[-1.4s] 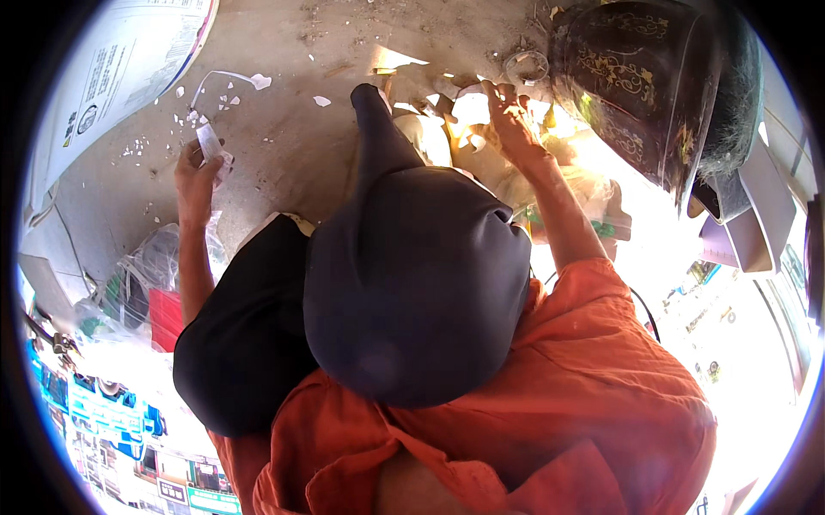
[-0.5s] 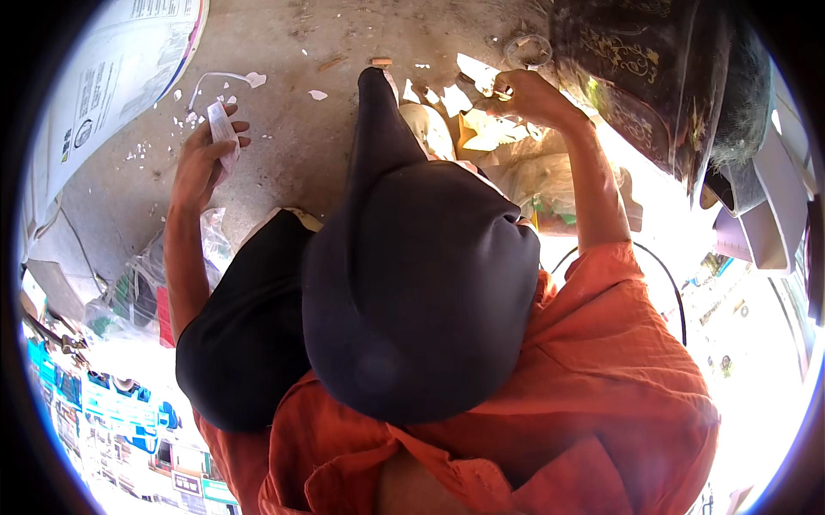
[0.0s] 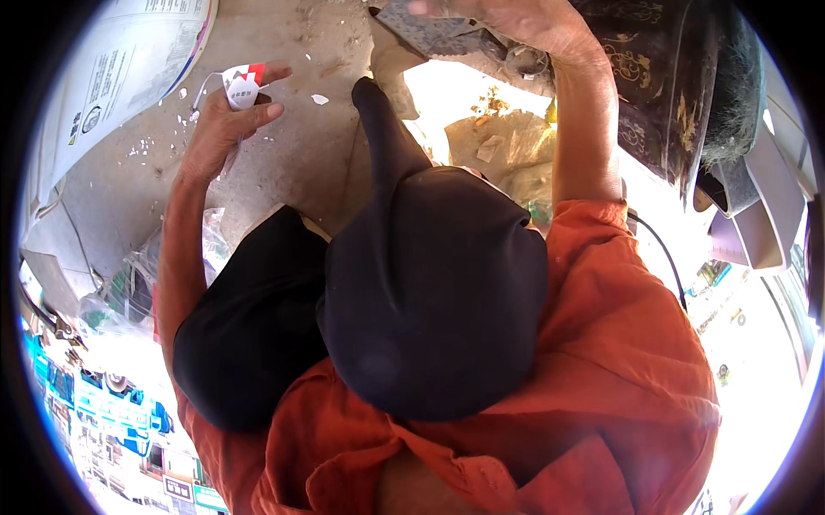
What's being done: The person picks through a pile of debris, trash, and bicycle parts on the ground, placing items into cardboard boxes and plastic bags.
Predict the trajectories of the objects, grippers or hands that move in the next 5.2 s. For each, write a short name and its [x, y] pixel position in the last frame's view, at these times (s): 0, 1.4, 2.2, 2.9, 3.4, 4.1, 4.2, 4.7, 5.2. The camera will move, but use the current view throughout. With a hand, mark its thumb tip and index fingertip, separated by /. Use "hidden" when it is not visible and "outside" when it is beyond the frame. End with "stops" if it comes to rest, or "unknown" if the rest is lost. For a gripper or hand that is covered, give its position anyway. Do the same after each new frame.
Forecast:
red and white paper scrap: [241, 88] [239, 172] [246, 176] [247, 164] [245, 142] [164, 439] [178, 455] hidden hidden
rusty metal pipe with bracket: [441, 31] [256, 130] [253, 129] [259, 128] [262, 108] [323, 48] [321, 46] [317, 38] [315, 50]
metal hose clamps: [526, 61] [520, 59] [290, 98] [233, 110] [237, 152] [134, 415] [147, 436] hidden hidden
clear plastic bag full of trash: [133, 290] [133, 290] [133, 290] [133, 290] [133, 290] [133, 290] [133, 290] [133, 290] [139, 339]
left hand: [279, 105]/[284, 72] [249, 116]/[271, 95] [226, 114]/[263, 91] [237, 107]/[258, 96] [234, 101]/[257, 111] [126, 440]/[119, 420] [145, 472]/[134, 449] [142, 371]/[133, 384] [156, 352]/[152, 344]
right hand: [431, 5]/outside [524, 45]/[531, 27] [288, 94]/[294, 95] [303, 77]/[298, 74] [275, 138]/[282, 130] [326, 65]/[322, 57] [326, 64]/[322, 56] [331, 67]/[330, 59] [351, 88]/[359, 79]

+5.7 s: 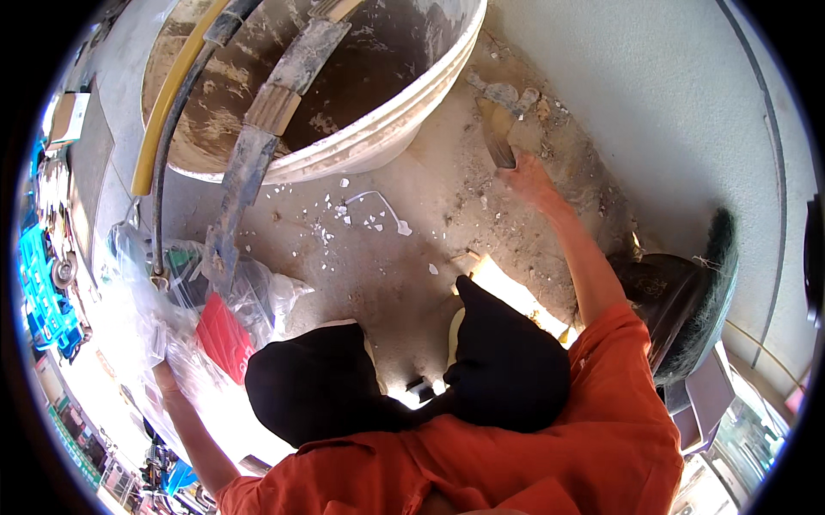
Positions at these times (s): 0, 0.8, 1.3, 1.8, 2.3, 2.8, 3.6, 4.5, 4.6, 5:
rusty metal pipe with bracket: [498, 129] [618, 317] [738, 439] hidden hidden hidden hidden [77, 109] [110, 77] [191, 22]
clear plastic bag full of trash: [200, 315] [202, 351] [243, 410] [300, 432] [268, 424] [252, 416] stops
crumpled clear plastic bag: hidden hidden outside outside outside outside outside outside outside [205, 1]
large clear plastic bag: hidden hidden outside outside outside outside outside outside outside [198, 39]
left hand: [154, 339]/[157, 322] [215, 466]/[214, 456] outside outside outside unknown
right hand: [502, 173]/[512, 163] [607, 325]/[615, 323] [732, 483]/[737, 475] unknown

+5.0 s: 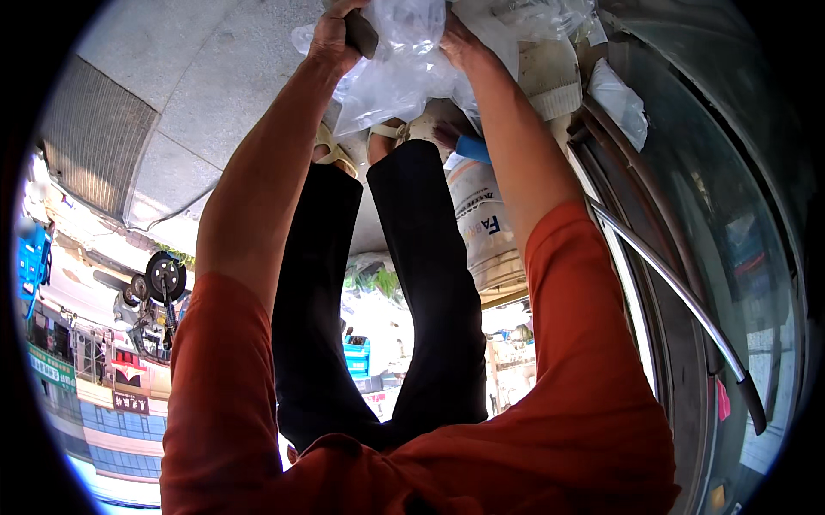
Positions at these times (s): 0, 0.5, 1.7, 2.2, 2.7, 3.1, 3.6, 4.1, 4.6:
rusty metal pipe with bracket: [357, 28] [144, 184] [73, 374] [63, 383] hidden hidden hidden hidden hidden
crumpled clear plastic bag: [406, 26] outside hidden hidden hidden hidden hidden hidden hidden
large clear plastic bag: [387, 90] [333, 274] hidden hidden hidden hidden hidden hidden hidden
left hand: [347, 5]/[357, 1] [206, 220]/[235, 178] [70, 372]/[72, 362] [52, 374]/[53, 360] unknown
right hand: [402, 28]/[405, 7] [257, 213]/[280, 113] unknown

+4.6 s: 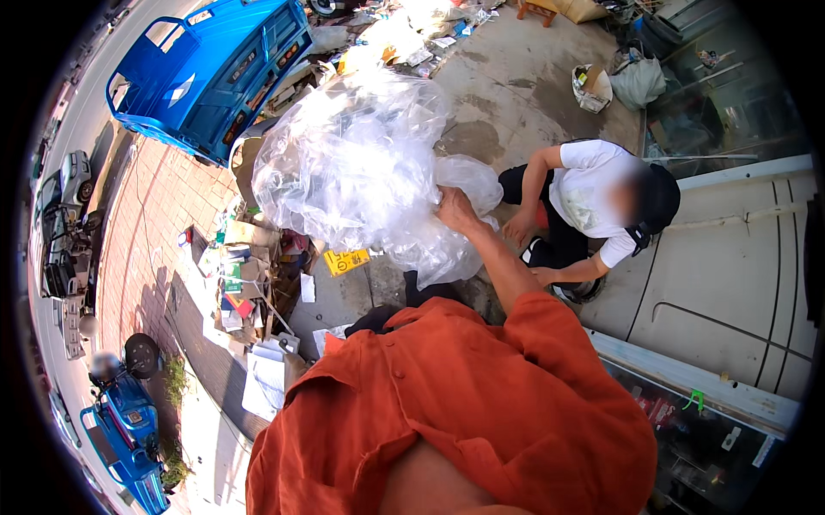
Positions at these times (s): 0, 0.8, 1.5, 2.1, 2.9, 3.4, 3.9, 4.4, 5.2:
rusty metal pipe with bracket: [294, 364] [321, 188] [362, 86] [449, 18] outside outside outside [647, 28] hidden
crumpled clear plastic bag: [351, 157] [473, 51] [537, 45] [578, 47] [617, 75] [629, 80] [629, 70] [644, 80] [632, 64]
large clear plastic bag: [445, 232] [521, 118] [560, 92] [579, 72] [604, 74] [615, 75] [617, 62] [625, 62] [613, 40]
left hand: [303, 352]/[304, 353] [335, 189]/[336, 194] [376, 88]/[376, 92] [439, 22]/[437, 24] outside outside [597, 0]/outside [646, 28]/[645, 29] [648, 44]/[644, 44]
right hand: [432, 202]/[434, 193] [526, 99]/[530, 95] [559, 79]/[565, 80] [583, 66]/[590, 71] [611, 74]/[617, 82] [617, 74]/[623, 83] [621, 61]/[625, 71] [633, 66]/[635, 73] [619, 42]/[617, 45]

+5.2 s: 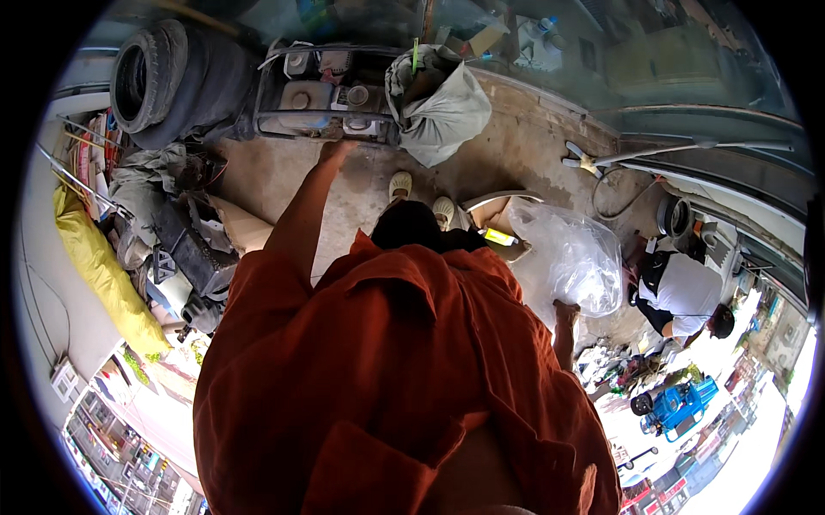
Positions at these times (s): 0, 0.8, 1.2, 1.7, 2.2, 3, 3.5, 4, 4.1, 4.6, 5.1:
crumpled clear plastic bag: [574, 255] [575, 211] [604, 369] [560, 433] [562, 406] [574, 396] [580, 385] [607, 401] [599, 419] [633, 436] [633, 436]
large clear plastic bag: [541, 303] [529, 283] [503, 299] [487, 357] [500, 407] [478, 404] [467, 400] [493, 417] [499, 422] [512, 427] [551, 422]
left hand: [355, 145]/[347, 147] [422, 156]/[419, 165] [511, 239]/[510, 254] [523, 321]/[519, 327] [570, 336]/[564, 339] [601, 363]/[601, 359] [631, 375]/[633, 365] [610, 376]/[610, 369] [587, 378]/[586, 367] [551, 412]/[546, 412] [602, 432]/[598, 434]
right hand: [554, 300]/[563, 301] [543, 261]/[550, 257] [498, 281]/[509, 275] [510, 370]/[512, 358] [486, 426]/[487, 424] [444, 435]/[448, 432] [416, 439]/[422, 438] [469, 434]/[478, 434] [479, 436]/[488, 436] [469, 442]/[471, 439] [477, 413]/[474, 408]

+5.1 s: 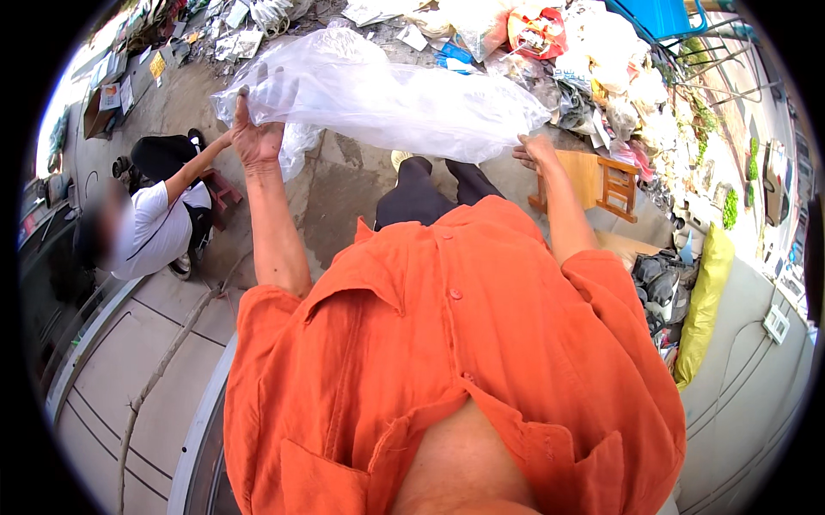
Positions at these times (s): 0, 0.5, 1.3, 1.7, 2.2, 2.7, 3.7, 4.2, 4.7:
large clear plastic bag: [387, 100] [347, 111] [453, 85] [398, 115] [387, 120] [405, 134] [444, 161] [451, 160] [432, 140]
left hand: [239, 97]/[246, 84] [472, 163]/[470, 134] [387, 182]/[381, 183] [265, 157]/[264, 149] [273, 214]/[271, 208] [356, 224]/[345, 216] [471, 208]/[470, 209] [483, 185]/[484, 184] [435, 176]/[415, 182]
right hand: [521, 133]/[520, 138] [435, 122]/[437, 91] [611, 19]/outside [567, 127]/[573, 132] [540, 133]/[526, 132] [527, 111]/[505, 104] [489, 116]/[488, 117] [418, 88]/[425, 87] [381, 69]/[379, 68]

